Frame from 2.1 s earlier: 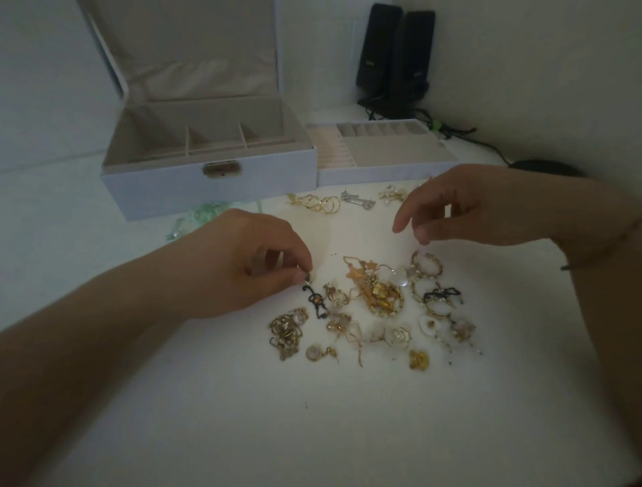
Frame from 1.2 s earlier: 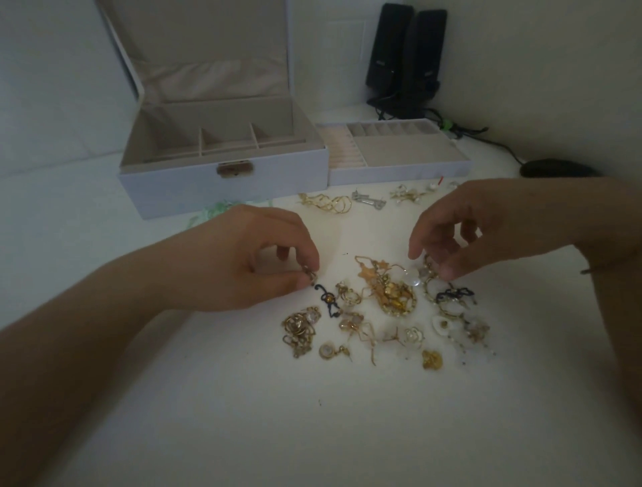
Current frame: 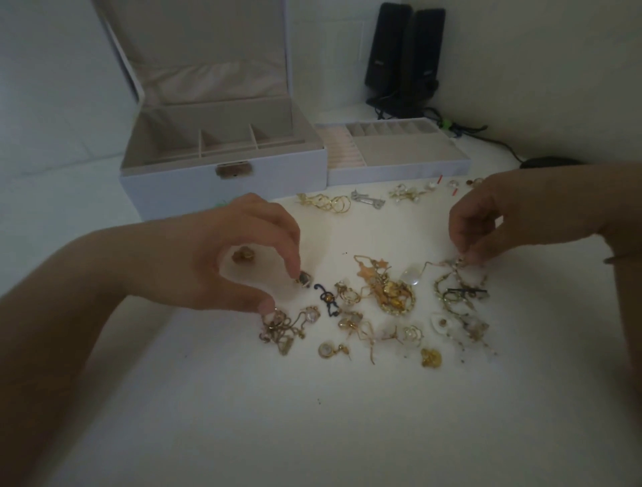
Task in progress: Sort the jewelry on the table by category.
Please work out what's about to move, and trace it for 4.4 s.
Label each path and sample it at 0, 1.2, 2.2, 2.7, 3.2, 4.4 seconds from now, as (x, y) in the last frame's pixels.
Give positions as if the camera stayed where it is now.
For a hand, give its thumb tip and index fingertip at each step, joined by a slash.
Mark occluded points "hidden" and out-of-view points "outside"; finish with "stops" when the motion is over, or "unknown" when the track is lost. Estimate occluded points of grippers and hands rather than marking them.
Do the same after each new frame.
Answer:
beaded gold hoop earring: (471, 261) (461, 241) hidden hidden hidden (297, 241)
beaded gold hoop earring: (398, 301) (398, 301) (398, 301) (397, 307) (408, 312) (339, 240)
left hand: (284, 319)/(304, 275) (258, 361)/(284, 311) (300, 328)/(304, 313) (312, 270)/(313, 268) (300, 235)/(302, 237) (279, 202)/(285, 211)
right hand: (466, 261)/(458, 255) (449, 242)/(437, 241) (384, 292)/(366, 288) (394, 336)/(388, 313) (410, 352)/(388, 315) (337, 221)/(338, 231)

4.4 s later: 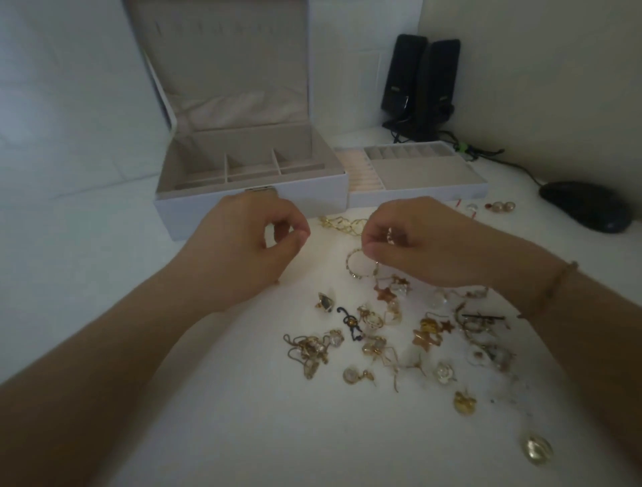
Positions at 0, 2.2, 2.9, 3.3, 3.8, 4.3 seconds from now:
beaded gold hoop earring: (362, 264) (323, 266) (323, 266) (323, 266) (323, 266) hidden
thin gold open hoop earring: hidden (474, 317) (472, 315) (486, 313) (500, 307) (373, 254)
left hand: (305, 228)/(311, 235) (318, 352)/(312, 333) (307, 366)/(315, 341) (322, 373)/(348, 334) (329, 289)/(335, 281) (372, 258)/(369, 256)
right hand: (361, 245)/(362, 255) (496, 358)/(465, 350) (483, 331)/(481, 328) (475, 338)/(470, 335) (499, 319)/(489, 303) (372, 267)/(367, 250)

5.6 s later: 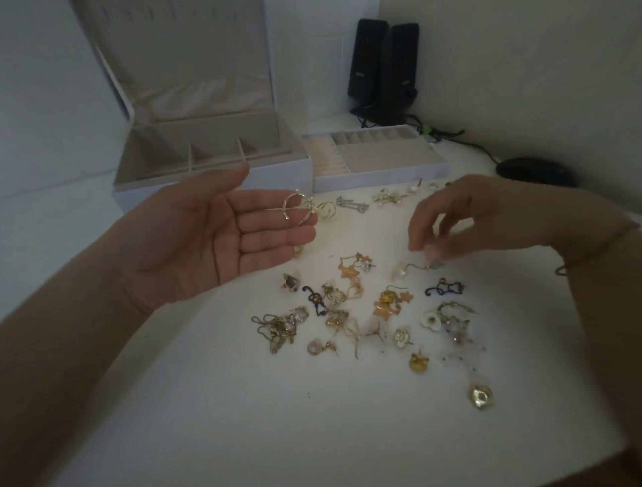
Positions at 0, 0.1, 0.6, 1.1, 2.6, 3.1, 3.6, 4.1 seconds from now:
thin gold open hoop earring: (298, 208) (300, 210) (301, 215) (326, 235) stops
thin gold open hoop earring: (455, 311) (455, 311) (440, 301) (340, 226) (334, 236) stops
orange star dangle earring: (352, 268) (352, 268) (352, 268) (352, 268) (352, 268) (352, 268) (349, 275) (349, 255)
left hand: (253, 172)/(307, 207) (255, 172)/(308, 208) (265, 182)/(308, 211) (294, 200)/(333, 235) (291, 231)/(300, 224) (290, 232)/(297, 225) (292, 232)/(298, 227) (301, 231)/(305, 224)
right hand: (416, 257)/(405, 253) (441, 282)/(427, 270) (424, 307)/(421, 301) (340, 220)/(337, 212) (342, 238)/(332, 235) (345, 285)/(328, 273) (341, 282)/(326, 273) (328, 237)/(327, 248)

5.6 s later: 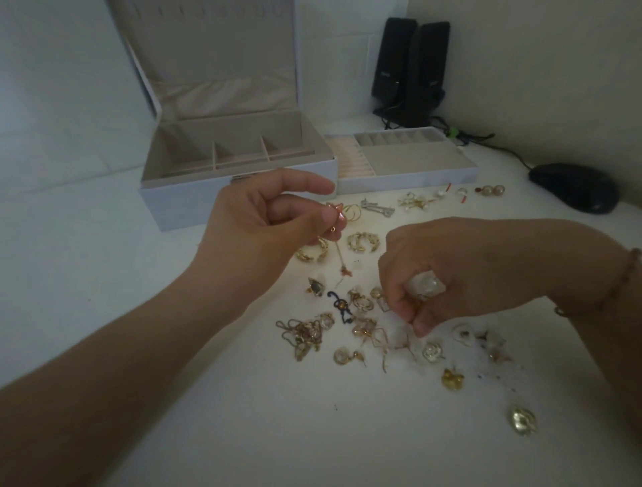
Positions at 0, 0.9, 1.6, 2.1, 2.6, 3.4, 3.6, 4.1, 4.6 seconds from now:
orange star dangle earring: (337, 236) (345, 230) (414, 178) (425, 222) (412, 234) stops
orange star dangle earring: (414, 321) (363, 246) (416, 180) (427, 224) (417, 236) (420, 237) stops
left hand: (342, 212)/(336, 190) (346, 212)/(341, 186) (325, 191)/(327, 178) (322, 204)/(318, 166) (323, 205)/(325, 178) (327, 225)/(338, 213) (327, 225)/(338, 215) (328, 229)/(339, 220) (336, 240)/(345, 229)
right hand: (404, 341)/(393, 317) (365, 226)/(353, 213) (422, 146)/(422, 145) (421, 193)/(417, 189) (398, 224)/(395, 222) (435, 288)/(427, 279) (435, 273)/(437, 271) (452, 278)/(448, 267) (415, 286)/(410, 278)

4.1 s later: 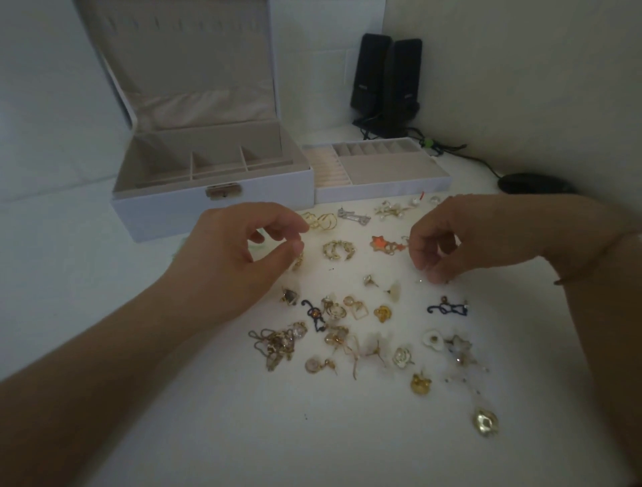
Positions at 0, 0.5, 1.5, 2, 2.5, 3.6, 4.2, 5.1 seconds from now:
white disc earring: (393, 291) (394, 289) (444, 210) (426, 231) (420, 230) (430, 225) stops
white disc earring: (433, 339) (433, 339) (449, 213) (435, 233) (431, 232) (442, 231) stops
sheer bow earring with beads: (372, 348) (372, 348) (372, 348) (372, 348) (372, 348) (372, 348) (379, 359) (378, 270)
sheer bow earring with beads: (462, 380) (462, 380) (462, 380) (462, 380) (462, 380) (454, 370) (447, 371) (386, 276)
gold flower earring: (458, 347) (458, 347) (458, 347) (458, 347) (458, 347) hidden (456, 322) (450, 319)
left hand: (300, 238)/(311, 229) (308, 249)/(317, 237) (302, 245)/(314, 234) (302, 248)/(313, 238) (300, 245)/(311, 235) (310, 250)/(318, 240) (388, 363)/(390, 354) (379, 267)/(376, 254)
right hand: (423, 284)/(419, 274) (385, 293)/(381, 285) (450, 207)/(436, 203) (439, 227)/(423, 224) (425, 233)/(411, 227) (443, 362)/(442, 350) (449, 368)/(451, 359) (375, 265)/(382, 269)

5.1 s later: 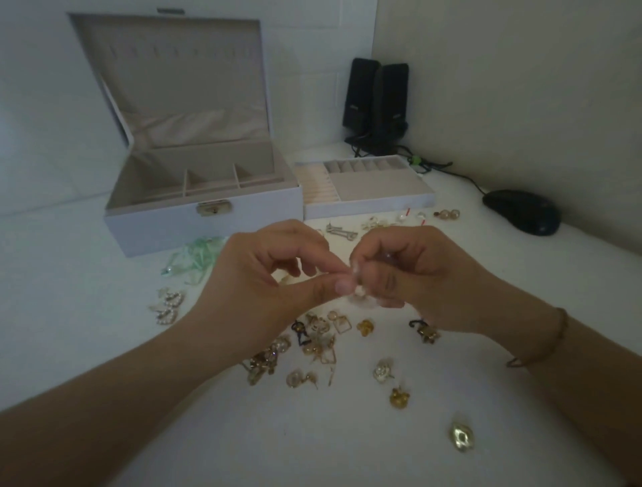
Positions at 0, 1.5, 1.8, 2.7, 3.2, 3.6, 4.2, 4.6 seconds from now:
sheer bow earring with beads: (357, 286) (453, 247) (449, 249) (449, 249) (449, 249) (449, 249) (449, 249) (442, 233)
sheer bow earring with beads: (365, 291) (457, 249) (460, 247) (492, 231) (382, 282) (344, 288) (321, 289) (305, 278)
left hand: (355, 283)/(352, 271) (296, 251)/(304, 243) (298, 252)/(308, 243) (295, 251)/(305, 242) (352, 294)/(354, 234) (337, 286)/(341, 271) (323, 283)/(336, 265) (317, 282)/(333, 261)
right hand: (353, 281)/(360, 285) (450, 247)/(451, 242) (500, 230)/(460, 215) (488, 203)/(491, 225) (392, 274)/(378, 270) (382, 295)/(382, 272) (444, 268)/(433, 243) (437, 226)/(447, 225)

